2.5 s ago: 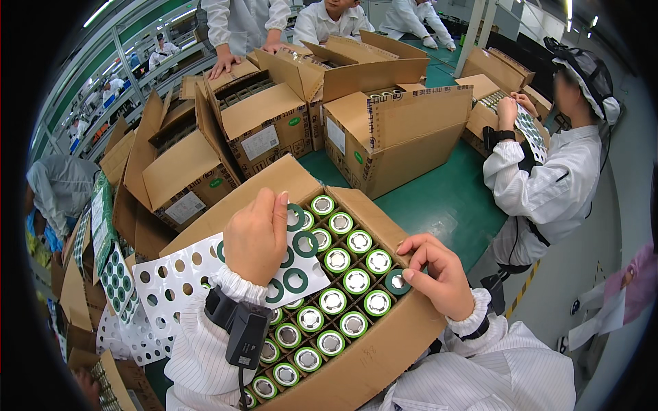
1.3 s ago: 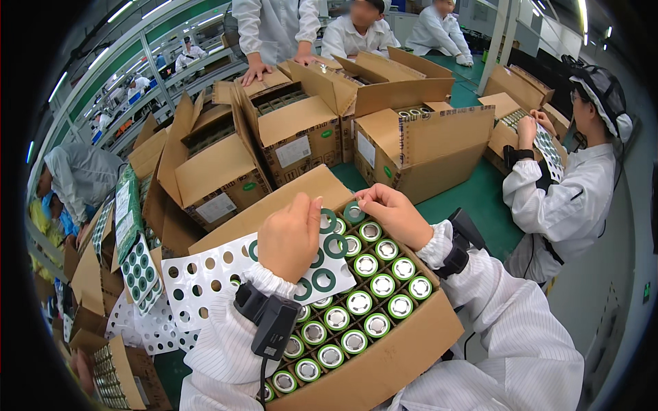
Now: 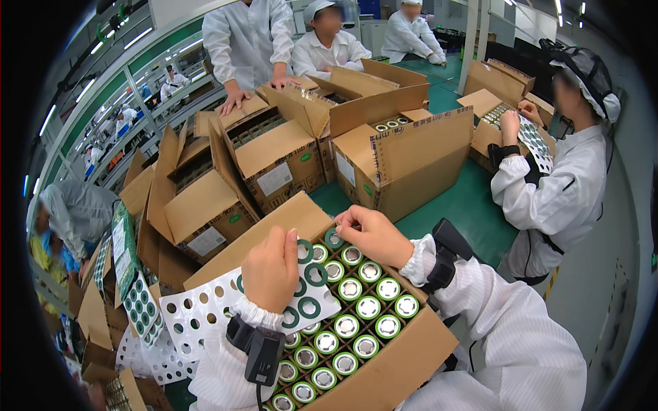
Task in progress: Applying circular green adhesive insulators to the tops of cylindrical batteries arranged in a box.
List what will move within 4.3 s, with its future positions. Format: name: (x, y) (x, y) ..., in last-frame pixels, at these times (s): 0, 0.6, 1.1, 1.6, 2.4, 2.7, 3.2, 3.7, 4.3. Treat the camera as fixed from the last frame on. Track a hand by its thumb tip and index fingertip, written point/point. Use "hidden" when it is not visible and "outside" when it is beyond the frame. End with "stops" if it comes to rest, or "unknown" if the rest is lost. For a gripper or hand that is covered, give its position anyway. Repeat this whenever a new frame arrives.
right hand: (338, 231)/(345, 231) (338, 230)/(345, 235) (337, 230)/(344, 235) (338, 230)/(344, 234) (341, 231)/(350, 230) (343, 230)/(346, 223) (345, 228)/(355, 214) (341, 231)/(341, 212) (336, 243)/(319, 210)

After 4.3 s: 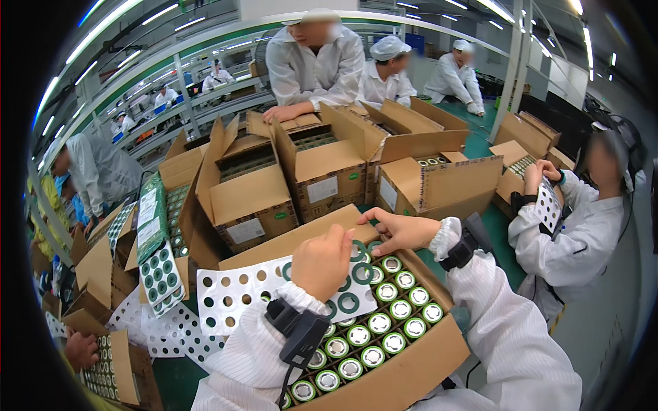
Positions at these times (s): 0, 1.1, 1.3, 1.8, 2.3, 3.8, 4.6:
green insulator ring: (362, 273) (359, 272) (360, 272) (361, 273) (392, 262) stops
right hand: (374, 255)/(362, 225) (370, 261)/(373, 256) (367, 263)/(370, 261) (366, 267)/(371, 262) (398, 249)/(400, 252) (396, 255)/(398, 259) (396, 258)/(400, 259)

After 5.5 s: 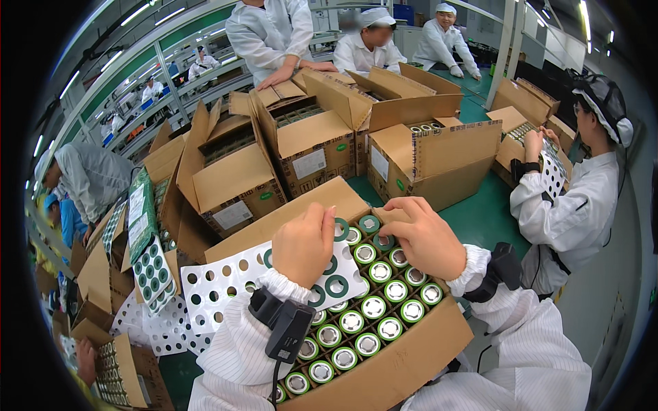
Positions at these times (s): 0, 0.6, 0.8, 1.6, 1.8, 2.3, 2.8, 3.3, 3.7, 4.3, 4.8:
green insulator ring: (338, 229) (341, 229) (341, 230) (403, 255) stops
right hand: (400, 239)/(390, 234) (360, 222)/(359, 217) (349, 222)/(351, 217) (408, 247)/(413, 249) (406, 248)/(413, 251) (404, 248)/(410, 250) (403, 249)/(411, 251) (406, 251)/(411, 249) (407, 266)/(411, 251) (391, 300)/(401, 263) (396, 296)/(373, 250)

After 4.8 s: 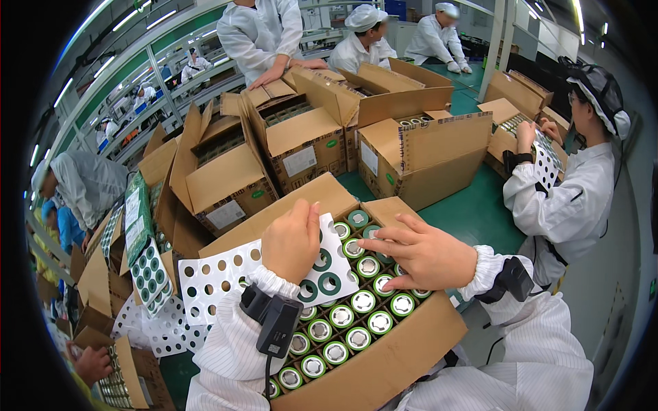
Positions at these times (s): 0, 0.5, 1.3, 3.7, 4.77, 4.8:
white backing sheet of green ring stickers: (267, 274) (268, 274) (267, 269) (294, 263) stops
green insulator ring: hidden hidden hidden (378, 246) (407, 268) (407, 268)
left hand: (316, 208)/(306, 223) (318, 207)/(307, 222) (315, 201)/(304, 216) (328, 212)/(319, 217) stops
right hand: (387, 291)/(362, 245) (397, 264)/(391, 255) (359, 249)/(367, 240) (385, 218)/(377, 206) (418, 257)/(420, 258) (417, 258)/(419, 259)

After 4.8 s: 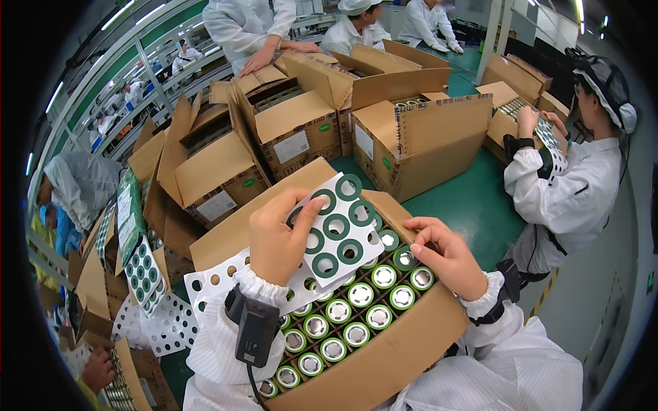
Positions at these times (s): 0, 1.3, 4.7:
right hand: (416, 248)/(418, 249) (413, 249)/(419, 250) (403, 279)/(413, 259)

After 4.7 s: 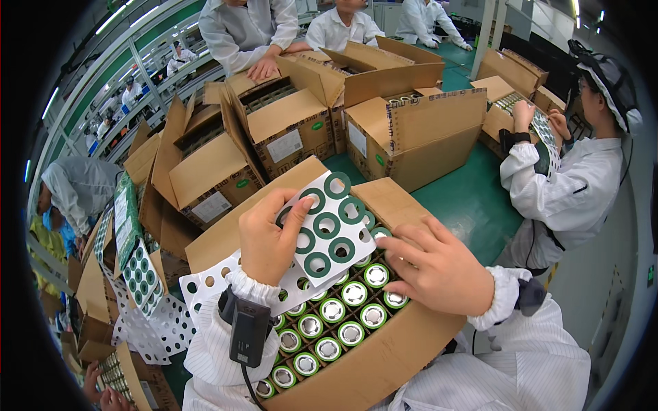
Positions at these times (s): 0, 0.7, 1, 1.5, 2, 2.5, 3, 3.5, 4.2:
green insulator ring: (352, 211) (356, 220) (400, 252) (416, 275) stops
right hand: (395, 279)/(404, 259) (368, 209)/(377, 207) (412, 243)/(417, 239) (428, 260)/(431, 263) (427, 265)/(430, 265) (427, 265)/(432, 264) (427, 266)/(433, 264) (428, 268)/(433, 266) (409, 244)/(404, 238)

